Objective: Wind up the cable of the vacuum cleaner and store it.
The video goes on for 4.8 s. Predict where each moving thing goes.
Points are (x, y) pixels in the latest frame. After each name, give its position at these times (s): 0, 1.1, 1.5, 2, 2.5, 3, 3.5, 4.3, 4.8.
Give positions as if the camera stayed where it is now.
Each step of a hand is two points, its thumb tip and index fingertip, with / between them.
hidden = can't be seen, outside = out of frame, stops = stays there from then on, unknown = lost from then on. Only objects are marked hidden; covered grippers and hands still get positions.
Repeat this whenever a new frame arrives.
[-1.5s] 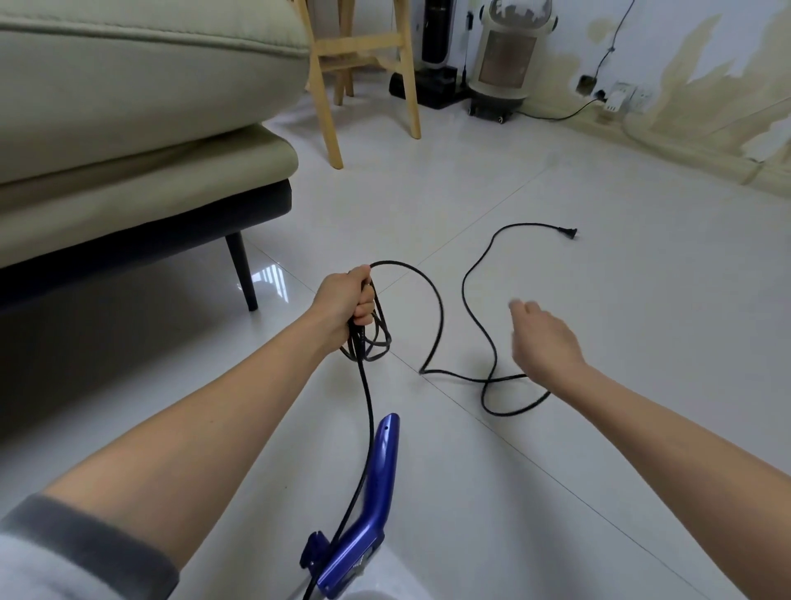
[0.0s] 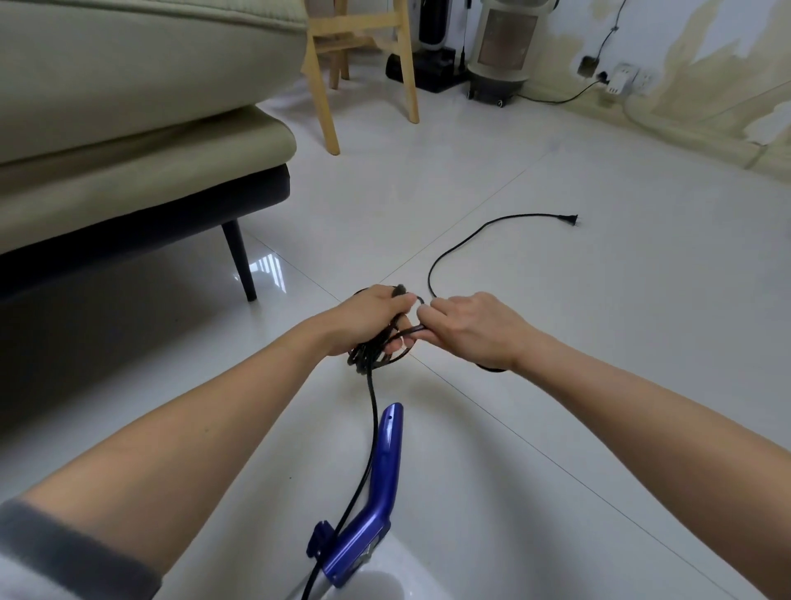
black power cord: (371, 349) (349, 320) (371, 352) (390, 357) (349, 299) (352, 341) (399, 365) (384, 328) (327, 379)
left hand: (413, 300)/(411, 325) (367, 243)/(368, 269) (407, 292)/(394, 314) (411, 302)/(400, 322) (313, 252)/(313, 263) (369, 274)/(378, 304) (418, 315)/(408, 345) (361, 269)/(355, 289) (347, 319)/(335, 323)
right hand: (416, 328)/(433, 320) (404, 367)/(424, 366) (410, 307)/(418, 305) (421, 304)/(437, 300) (540, 339)/(528, 320) (440, 353)/(413, 344) (437, 322)/(451, 315) (453, 324)/(464, 337) (389, 441)/(409, 460)

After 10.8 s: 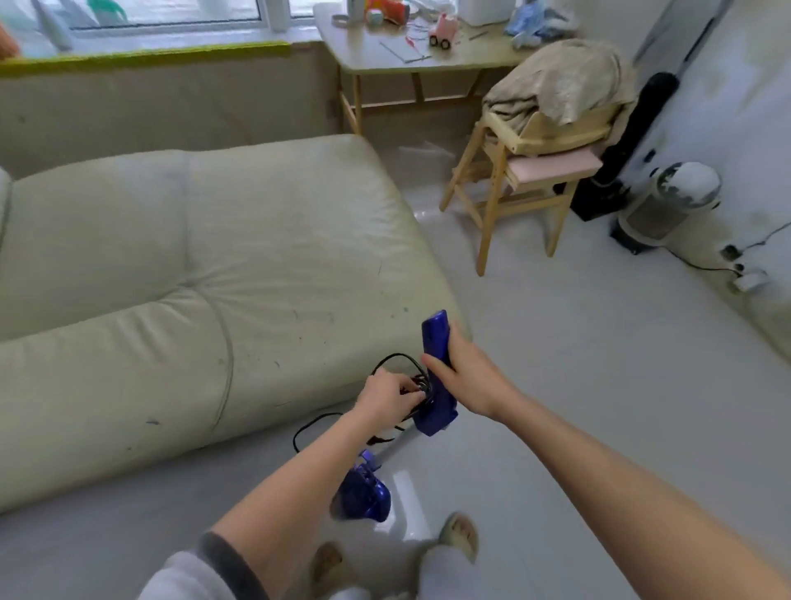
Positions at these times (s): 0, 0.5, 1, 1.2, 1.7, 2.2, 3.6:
black power cord: (418, 387) (602, 319) (670, 245) (672, 218) (670, 158) (667, 109) (635, 93)
blue stick vacuum cleaner: (429, 421) (622, 331) (664, 238) (666, 211) (665, 150) (662, 105) (626, 95)
left hand: (422, 392)/(420, 402) (612, 322)/(604, 307) (666, 215)/(665, 222) (668, 191)/(668, 198) (671, 135)/(669, 137) (659, 93)/(654, 92) (621, 75)/(612, 79)
right hand: (423, 351)/(436, 342) (618, 269)/(632, 263) (661, 181)/(665, 184) (665, 162)/(664, 166) (665, 106)/(669, 113) (650, 66)/(660, 72) (614, 55)/(608, 63)

